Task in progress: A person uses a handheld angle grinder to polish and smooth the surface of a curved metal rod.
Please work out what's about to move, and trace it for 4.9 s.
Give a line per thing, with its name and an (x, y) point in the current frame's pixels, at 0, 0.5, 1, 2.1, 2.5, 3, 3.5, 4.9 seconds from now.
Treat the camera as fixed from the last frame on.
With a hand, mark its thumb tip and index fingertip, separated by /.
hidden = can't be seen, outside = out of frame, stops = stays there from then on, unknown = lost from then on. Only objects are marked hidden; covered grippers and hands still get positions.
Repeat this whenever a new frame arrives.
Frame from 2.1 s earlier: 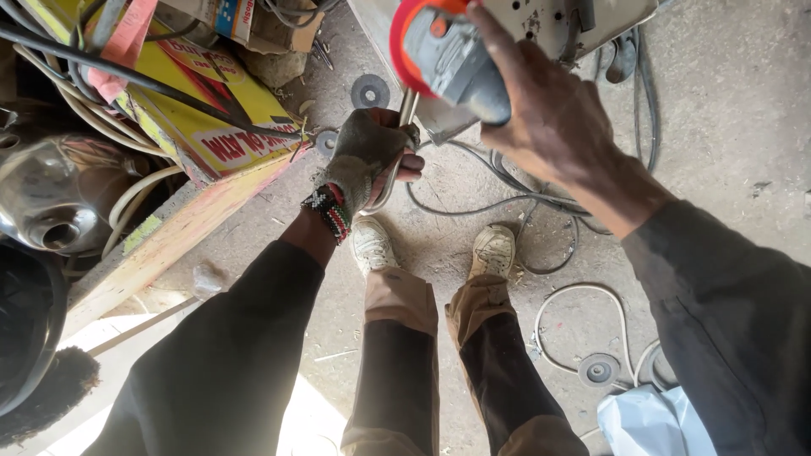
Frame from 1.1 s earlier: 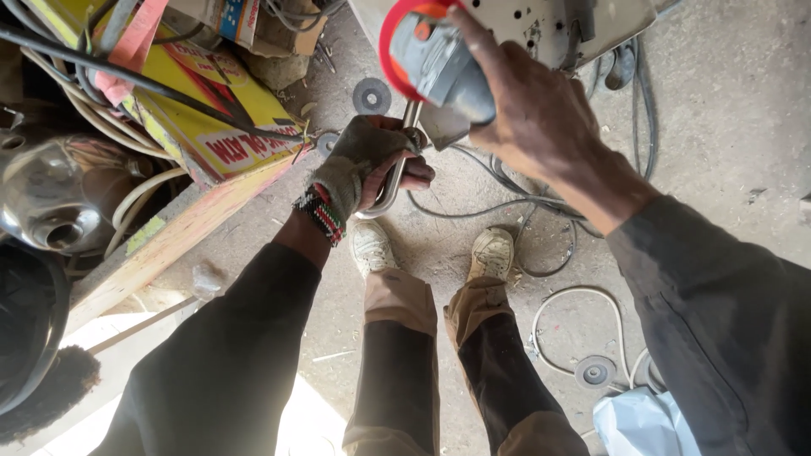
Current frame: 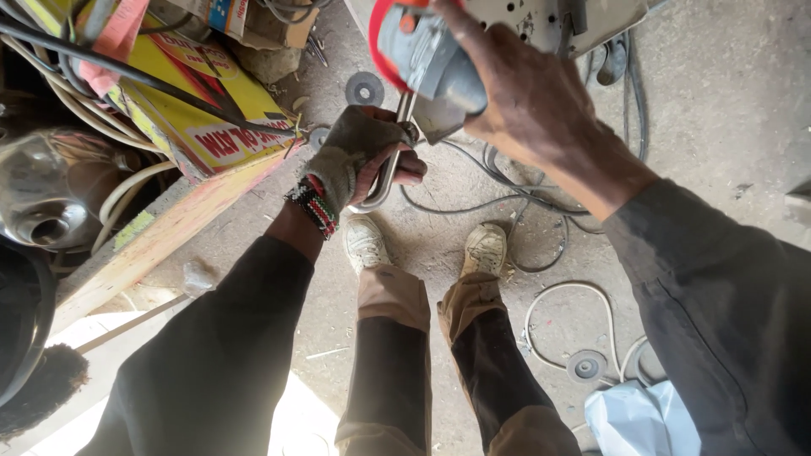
angle grinder with red disc: (459, 79) (466, 62) (515, 52) (467, 62) (469, 54) (468, 63) (460, 73) (472, 60)
curved metal rod: (398, 142) (400, 142) (401, 132) (399, 123) (394, 131) stops
left hand: (405, 142)/(399, 115) (411, 148)/(408, 126) (405, 135)/(415, 135) (407, 128)/(411, 133) (401, 133)/(400, 129) (392, 140)/(401, 132) (394, 140)/(407, 132) (390, 133)/(403, 131)
right hand: (470, 122)/outside (472, 106)/outside (488, 85)/outside (475, 99)/outside (470, 99)/outside (475, 111)/outside (469, 114)/outside (474, 103)/outside

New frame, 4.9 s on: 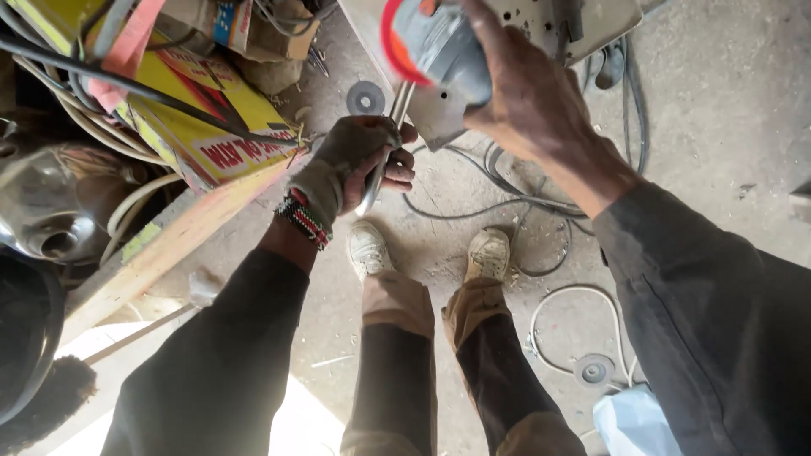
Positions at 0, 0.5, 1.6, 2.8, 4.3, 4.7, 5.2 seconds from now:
angle grinder with red disc: (466, 70) (471, 83) (463, 91) (459, 93) (479, 78) (472, 66) (495, 43)
left hand: (388, 142)/(400, 140) (391, 155)/(386, 134) (384, 144)/(381, 138) (395, 151)/(413, 148) (392, 156)/(410, 147) (390, 152)/(405, 142) (397, 155)/(384, 144)
right hand: (470, 111)/outside (474, 120)/(475, 2) (464, 131)/(457, 12) (462, 127)/(449, 9) (482, 115)/(477, 2) (469, 104)/outside (485, 81)/outside

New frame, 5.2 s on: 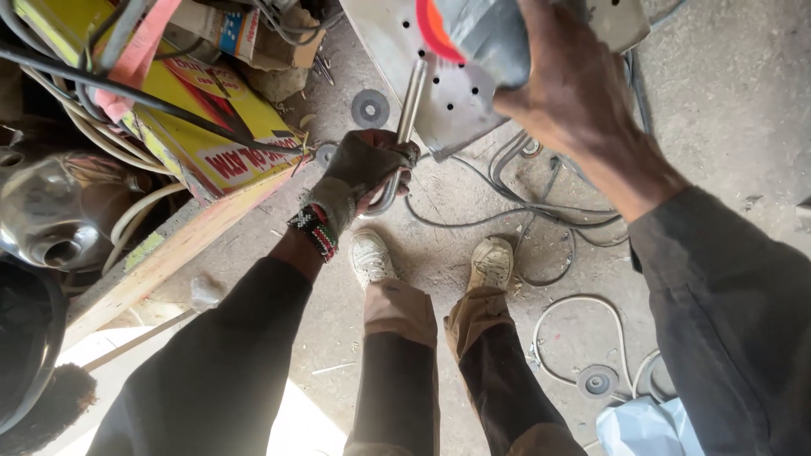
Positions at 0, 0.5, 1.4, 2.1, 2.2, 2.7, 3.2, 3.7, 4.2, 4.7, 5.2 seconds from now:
angle grinder with red disc: (504, 53) (465, 102) (510, 70) (485, 87) (465, 112) (456, 130) (490, 81) (496, 84) (462, 102) (450, 126) (468, 84)
curved metal rod: (404, 137) (402, 147) (386, 135) (399, 151) (395, 149) (393, 154) (392, 149) (395, 141) (395, 147) (395, 154) (397, 147)
left hand: (402, 163)/(389, 152) (419, 163)/(405, 157) (399, 149)/(402, 146) (403, 170)/(400, 155) (404, 170)/(396, 154) (406, 171)/(386, 160) (395, 172)/(382, 159) (396, 161)/(408, 148) (403, 170)/(408, 150) (404, 183)/(388, 156) (411, 183)/(393, 163)
right hand: (494, 91)/outside (471, 138)/(463, 18) (494, 106)/outside (480, 125)/(478, 9) (471, 149)/(461, 30) (464, 160)/(449, 49) (486, 115)/(491, 9) (490, 116)/(500, 2) (471, 137)/(452, 23) (462, 162)/(436, 44) (477, 126)/(463, 10)

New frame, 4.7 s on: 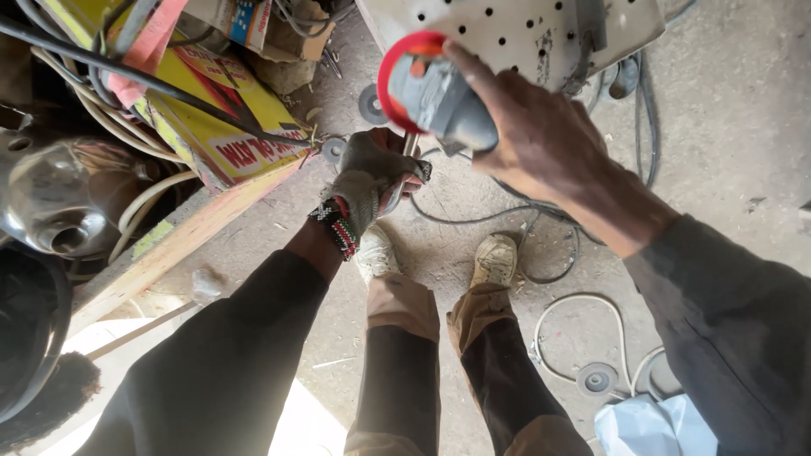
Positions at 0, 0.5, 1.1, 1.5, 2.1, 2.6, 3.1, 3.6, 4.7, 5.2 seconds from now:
angle grinder with red disc: (469, 122) (488, 80) (486, 111) (534, 77) (626, 155) (598, 154) (549, 175) (521, 165) (516, 154) (505, 182)
curved metal rod: (408, 149) (410, 143) (411, 142) (407, 133) (367, 52) (411, 91) (432, 128) (426, 151) (421, 142) (445, 75)
left hand: (417, 179)/(401, 152) (422, 179)/(405, 159) (408, 166)/(392, 144) (411, 160)/(394, 144) (417, 82)/(415, 24) (383, 130)/(367, 97) (419, 156)/(422, 146) (441, 179)/(432, 141) (409, 154)/(406, 169) (407, 145)/(391, 169)
right hand: (478, 158)/(460, 38) (494, 122)/(488, 5) (488, 154)/(491, 29) (521, 115)/(546, 13) (585, 178)/(684, 60) (554, 178)/(635, 66) (519, 204)/(561, 101) (491, 189)/(540, 91) (486, 185)/(545, 82) (481, 203)/(536, 93)

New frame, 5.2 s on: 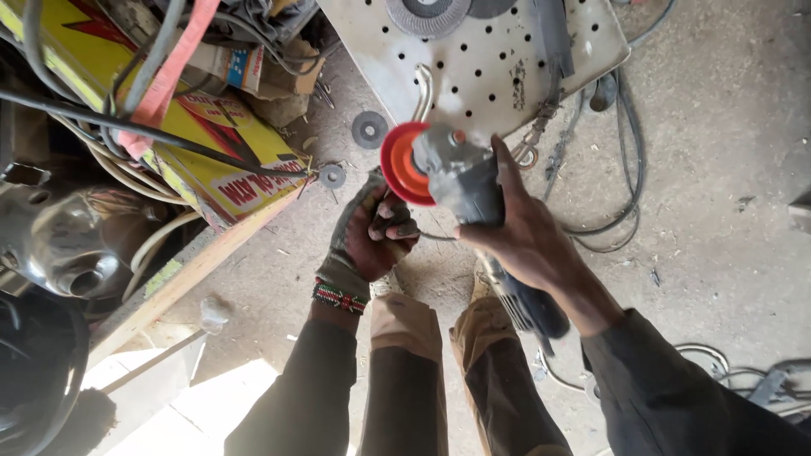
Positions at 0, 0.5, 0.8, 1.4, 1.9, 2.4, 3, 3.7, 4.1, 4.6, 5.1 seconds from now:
angle grinder with red disc: (479, 210) (472, 208) (476, 151) (506, 225) (471, 153) (489, 154) (483, 168) (433, 218) (480, 188) (490, 142) (477, 143)
curved metal rod: (418, 117) (408, 113) (394, 151) (396, 128) (395, 157) (400, 157) (393, 158) (408, 125) (385, 175) (386, 158) (378, 151)
left hand: (389, 180)/(375, 203) (371, 191)/(380, 192) (373, 180)/(393, 184) (382, 173)/(386, 161) (388, 190)/(395, 192) (387, 197)/(396, 202) (383, 192)/(377, 204) (393, 205)/(388, 210) (380, 203)/(387, 207) (379, 196)/(380, 200) (377, 199)/(381, 188)
right hand: (457, 232)/(501, 128) (455, 230)/(499, 130) (452, 179)/(507, 78) (481, 248)/(526, 149) (453, 186)/(508, 78) (462, 175)/(496, 88) (456, 199)/(511, 101) (419, 242)/(446, 142) (459, 215)/(504, 111) (474, 172)/(515, 69) (473, 170)/(488, 65)

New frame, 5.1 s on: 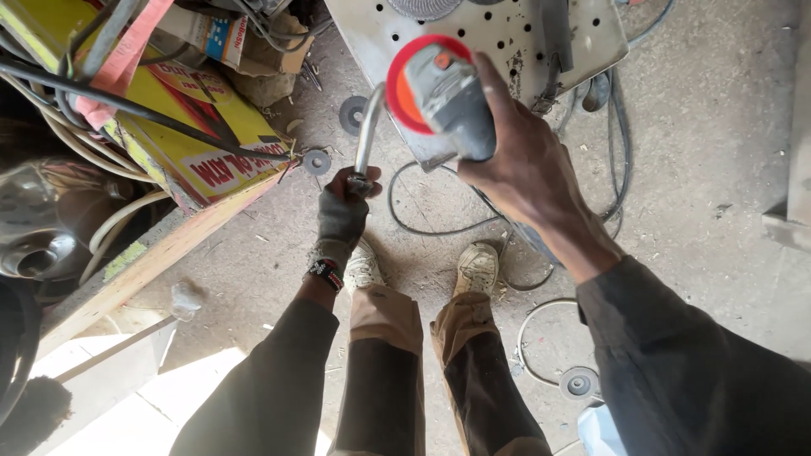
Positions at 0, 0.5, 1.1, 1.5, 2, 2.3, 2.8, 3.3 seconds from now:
angle grinder with red disc: (471, 133) (477, 136) (463, 115) (497, 105) (476, 174) (474, 190) (596, 161) (566, 128)
curved metal rod: (366, 137) (371, 127) (383, 143) (378, 147) (363, 158) (365, 143) (411, 32) (447, 44)
left hand: (363, 187)/(367, 177) (356, 174)/(364, 170) (355, 178)/(362, 173) (344, 170)/(334, 177) (345, 176)/(349, 169) (349, 171)/(346, 166) (420, 86)/(420, 97) (471, 188)/(477, 162)
right hand: (465, 162)/(489, 50) (467, 169)/(491, 67) (464, 146)/(471, 37) (484, 143)/(503, 23) (459, 207)/(485, 98) (452, 226)/(486, 114) (551, 183)/(623, 74) (540, 147)/(584, 73)

